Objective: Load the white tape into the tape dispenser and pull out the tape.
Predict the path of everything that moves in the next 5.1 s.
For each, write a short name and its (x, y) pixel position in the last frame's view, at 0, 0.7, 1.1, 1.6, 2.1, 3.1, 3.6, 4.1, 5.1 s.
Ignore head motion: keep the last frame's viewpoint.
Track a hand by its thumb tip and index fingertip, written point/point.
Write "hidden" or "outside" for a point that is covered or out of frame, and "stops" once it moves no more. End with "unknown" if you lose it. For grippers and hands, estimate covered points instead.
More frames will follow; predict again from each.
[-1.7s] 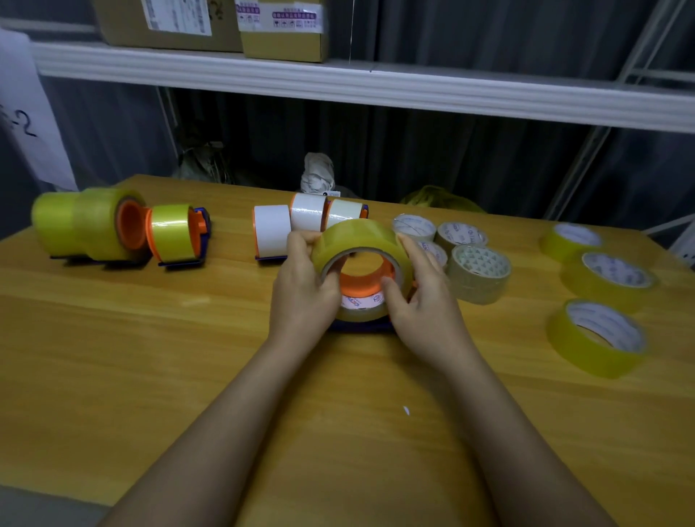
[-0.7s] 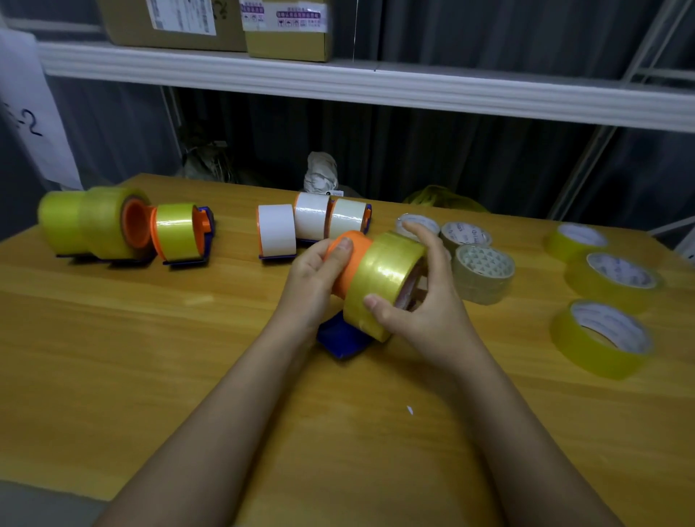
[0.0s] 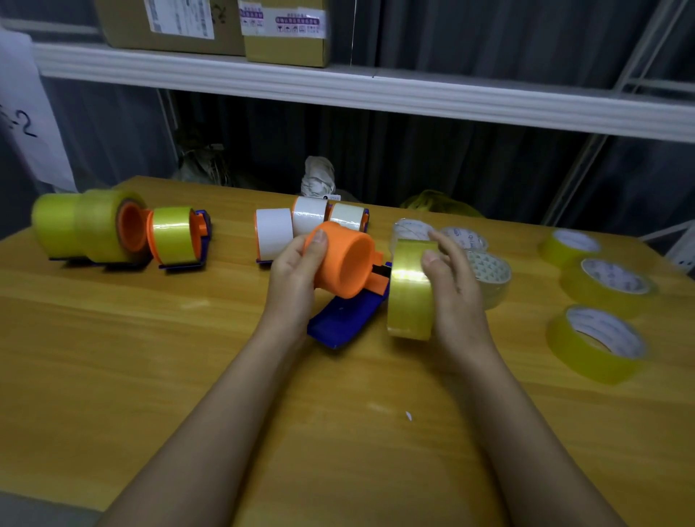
yellowish clear tape roll: (414, 289) (410, 292) (394, 341) (384, 350) (383, 342) (389, 287) (402, 286) (398, 290) (390, 285)
orange and blue tape dispenser: (347, 283) (331, 253) (357, 274) (351, 284) (335, 275) (332, 264) (358, 276) (364, 275) (365, 264)
left hand: (322, 232)/(340, 239) (326, 227)/(329, 230) (370, 249)/(359, 250) (366, 259)/(358, 262) (340, 244)/(334, 254) (323, 229)/(328, 240) (353, 249)/(367, 249) (369, 254)/(372, 260) (395, 288)/(362, 226)
right hand: (417, 249)/(422, 225) (404, 258)/(412, 248) (394, 311)/(391, 289) (357, 328)/(382, 300) (355, 373)/(373, 287) (400, 293)/(396, 252) (410, 280)/(412, 243) (409, 279)/(404, 250) (408, 274)/(414, 253)

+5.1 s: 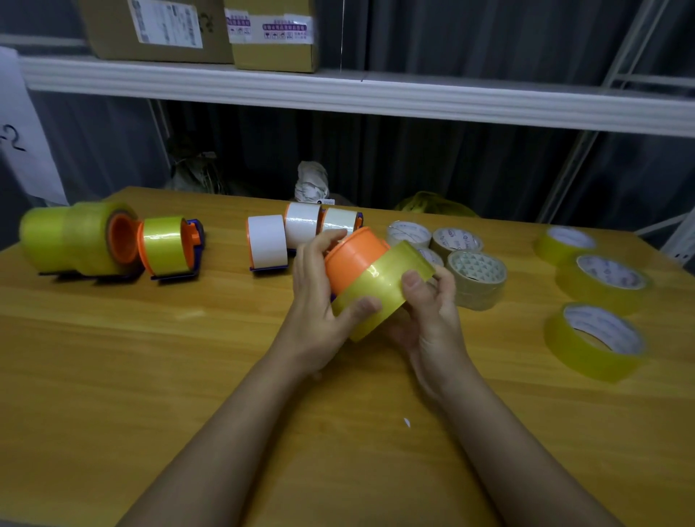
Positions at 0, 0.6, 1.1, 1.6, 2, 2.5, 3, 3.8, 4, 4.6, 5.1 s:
yellowish clear tape roll: (382, 290) (383, 296) (394, 308) (379, 312) (375, 312) (374, 310) (367, 309) (358, 300) stops
orange and blue tape dispenser: (356, 269) (361, 266) (392, 310) (379, 329) (376, 339) (375, 338) (367, 340) (355, 286) stops
left hand: (386, 294)/(352, 232) (380, 310)/(357, 233) (391, 296)/(377, 238) (311, 257)/(359, 274) (311, 257)/(353, 293) (344, 253)/(376, 285) (346, 246)/(340, 302) (336, 256)/(320, 312) stops
right hand: (399, 278)/(407, 256) (462, 250)/(427, 240) (471, 257)/(418, 260) (443, 261)/(401, 274) (437, 263)/(396, 283) (434, 258)/(389, 268) (419, 263)/(379, 260) (374, 303)/(379, 277) (376, 304)/(379, 277) (377, 309)/(379, 281) (373, 314)/(382, 272)

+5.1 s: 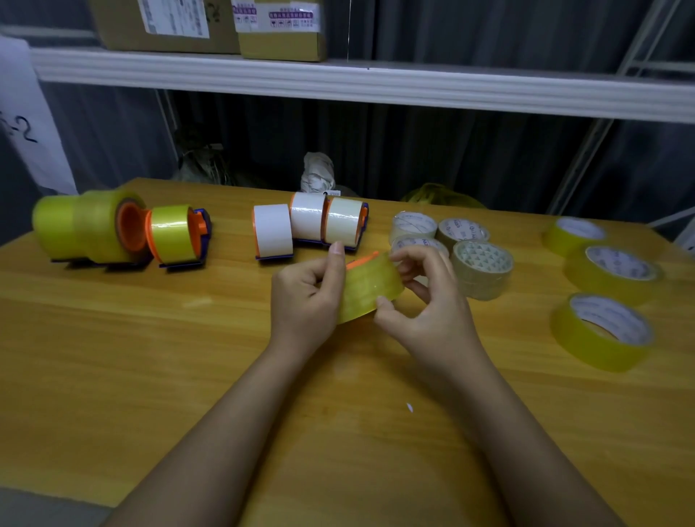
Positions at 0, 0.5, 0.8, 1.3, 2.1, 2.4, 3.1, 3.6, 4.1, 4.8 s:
orange and blue tape dispenser: (361, 267) (361, 268) (361, 268) (360, 268) (362, 271) (362, 271) (359, 269) (357, 269) (348, 278) (353, 268)
left hand: (340, 246)/(324, 301) (339, 246)/(324, 302) (340, 246)/(324, 301) (339, 246)/(325, 300) (344, 251)/(324, 303) (341, 250)/(325, 304) (337, 249)/(322, 302) (335, 247)/(321, 301) (323, 243)/(316, 298) (332, 247)/(316, 299)
right hand: (377, 300)/(386, 258) (398, 289)/(388, 258) (377, 302)/(382, 254) (385, 289)/(384, 255) (379, 297)/(385, 261) (381, 293)/(387, 261) (378, 294)/(381, 258) (394, 287)/(385, 261) (376, 281)/(374, 274) (399, 267)/(382, 269)

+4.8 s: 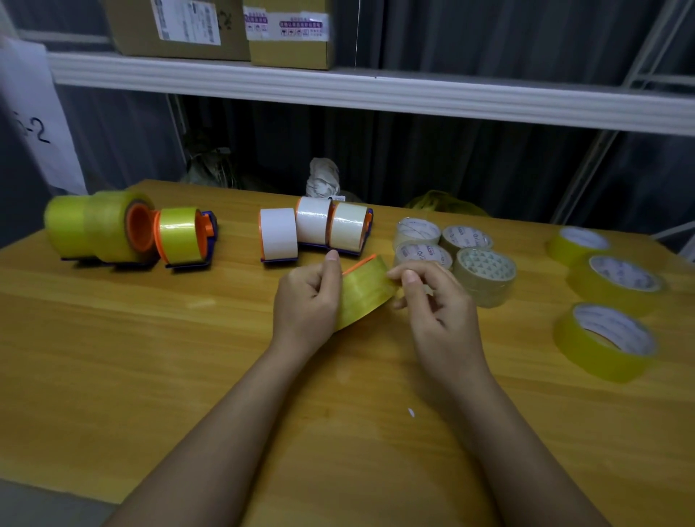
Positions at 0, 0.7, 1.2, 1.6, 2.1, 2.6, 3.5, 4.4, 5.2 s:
yellowish clear tape roll: (359, 293) (361, 302) (362, 305) (356, 304) (349, 301) (344, 306) (351, 305) (360, 307) (363, 310)
orange and blue tape dispenser: (357, 272) (361, 272) (359, 277) (351, 276) (346, 274) (352, 279) (363, 270) (369, 269) (376, 273)
left hand: (337, 250)/(320, 302) (371, 272)/(372, 295) (379, 272)/(358, 301) (355, 245)/(360, 297) (364, 280)/(371, 281) (366, 282)/(376, 285) (375, 285)/(376, 285) (381, 289)/(369, 298) (385, 296)/(376, 298)
right hand: (402, 272)/(386, 273) (397, 276)/(396, 279) (402, 275)/(399, 277) (396, 270)/(395, 276) (395, 272)/(392, 273) (387, 280)/(383, 282) (389, 278)/(384, 280) (394, 271)/(395, 274) (412, 266)/(413, 271)

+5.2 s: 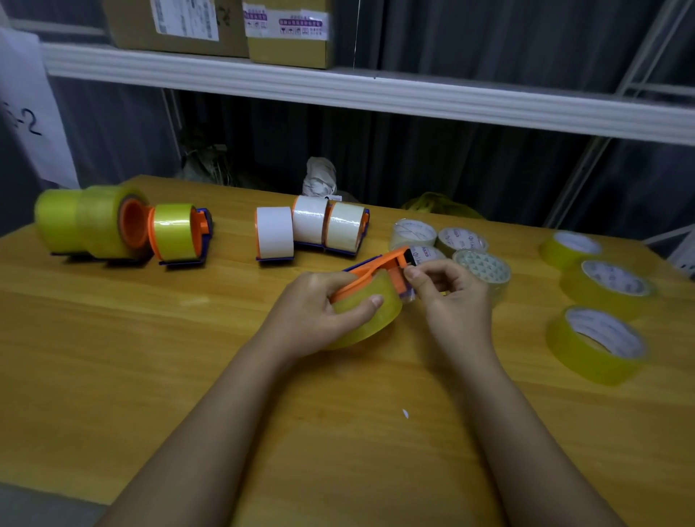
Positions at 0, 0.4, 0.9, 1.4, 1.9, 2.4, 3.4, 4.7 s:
yellowish clear tape roll: (359, 311) (356, 306) (360, 295) (355, 294) (351, 296) (350, 292) (345, 287) (342, 279)
left hand: (382, 296)/(372, 298) (377, 292)/(375, 291) (391, 294)/(359, 285) (370, 289)/(368, 279) (377, 284)/(364, 282) (360, 280)/(362, 269) (367, 268)/(353, 272) (348, 258)/(346, 266)
right hand: (409, 267)/(410, 272) (423, 263)/(423, 265) (428, 257)/(424, 263) (436, 259)/(432, 262) (425, 260)/(422, 266) (442, 255)/(439, 260) (432, 260)/(433, 270) (436, 263)/(439, 273)

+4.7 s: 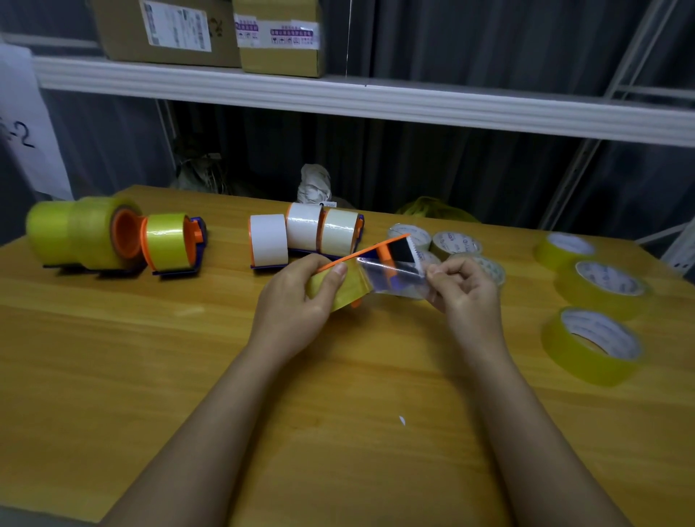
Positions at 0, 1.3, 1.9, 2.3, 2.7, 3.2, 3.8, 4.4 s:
orange and blue tape dispenser: (367, 267) (367, 273) (371, 274) (368, 275) (372, 280) stops
left hand: (341, 264)/(340, 272) (358, 274)/(338, 275) (364, 266)/(363, 248) (365, 270)/(358, 254) (365, 272)/(359, 254) (364, 273)/(360, 252) (378, 293)/(362, 249) (385, 322)/(363, 251)
right hand: (429, 267)/(433, 277) (432, 265)/(433, 272) (424, 265)/(424, 273) (422, 268)/(425, 276) (422, 263)/(422, 275) (422, 258)/(422, 269) stops

